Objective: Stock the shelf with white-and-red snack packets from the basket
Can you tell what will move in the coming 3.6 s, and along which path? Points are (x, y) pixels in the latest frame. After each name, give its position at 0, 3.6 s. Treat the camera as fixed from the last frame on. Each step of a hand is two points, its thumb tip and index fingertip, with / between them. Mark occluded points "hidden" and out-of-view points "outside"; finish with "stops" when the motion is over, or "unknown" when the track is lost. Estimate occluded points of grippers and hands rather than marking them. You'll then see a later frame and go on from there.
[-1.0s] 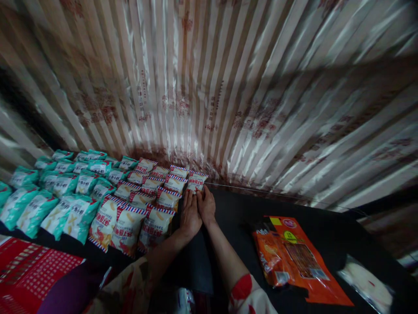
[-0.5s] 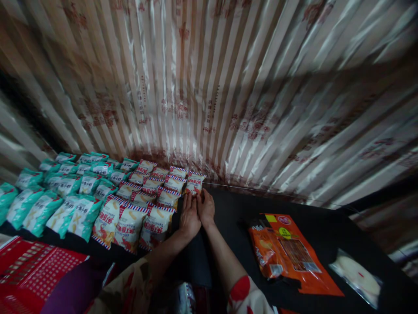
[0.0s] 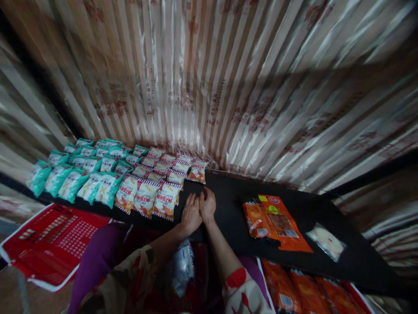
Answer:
left hand: (200, 208)/(199, 197) (153, 297)/(164, 271)

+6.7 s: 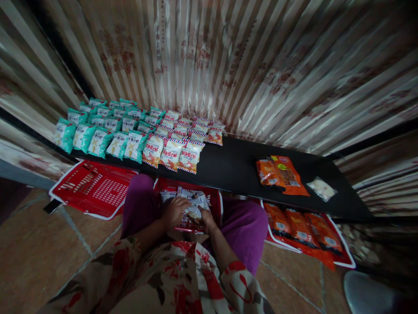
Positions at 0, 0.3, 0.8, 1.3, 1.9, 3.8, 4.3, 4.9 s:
white-and-red snack packet: (193, 211) (192, 212) (190, 208) (189, 208) (193, 207) (210, 192) (215, 185) (219, 172)
left hand: (188, 213)/(193, 206) (186, 210)/(192, 206) (190, 204)/(190, 203) (194, 200)/(188, 200) (194, 193)/(192, 194) (204, 193)/(204, 195) (210, 185)/(209, 187) (211, 173)/(209, 170)

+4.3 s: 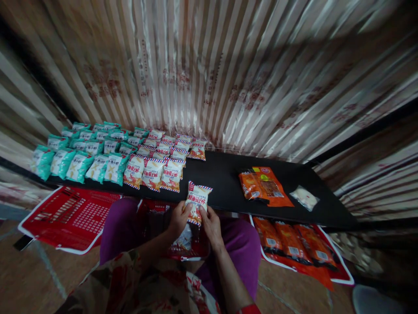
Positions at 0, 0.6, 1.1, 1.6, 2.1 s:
white-and-red snack packet: (197, 203) (200, 189) (202, 176) (202, 165) (201, 157)
left hand: (191, 204)/(191, 206) (192, 191)/(191, 187) (194, 182)/(192, 177) (196, 175)/(194, 167) (198, 169)/(193, 161)
right hand: (201, 208)/(198, 206) (204, 192)/(201, 193) (205, 179)/(203, 180) (204, 168)/(204, 169) (204, 161)/(204, 163)

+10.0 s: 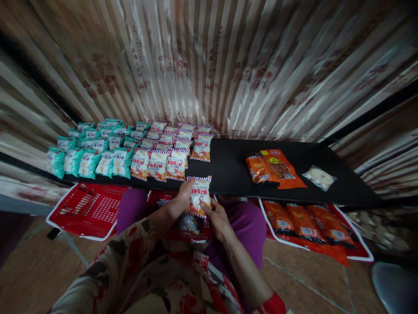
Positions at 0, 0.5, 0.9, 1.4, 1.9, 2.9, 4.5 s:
white-and-red snack packet: (199, 195) (202, 189) (205, 181) (202, 180) (205, 175) (205, 160) (202, 154)
left hand: (196, 179)/(195, 183) (199, 176)/(199, 182) (200, 186)/(197, 185) (196, 185)/(195, 181) (196, 182)/(196, 179) (203, 183)/(201, 169) (202, 179)/(202, 167)
right hand: (200, 204)/(201, 196) (203, 195)/(205, 189) (205, 188)/(207, 184) (204, 184)/(204, 182) (206, 179)/(208, 177) (206, 165)/(207, 163) (205, 161)/(209, 157)

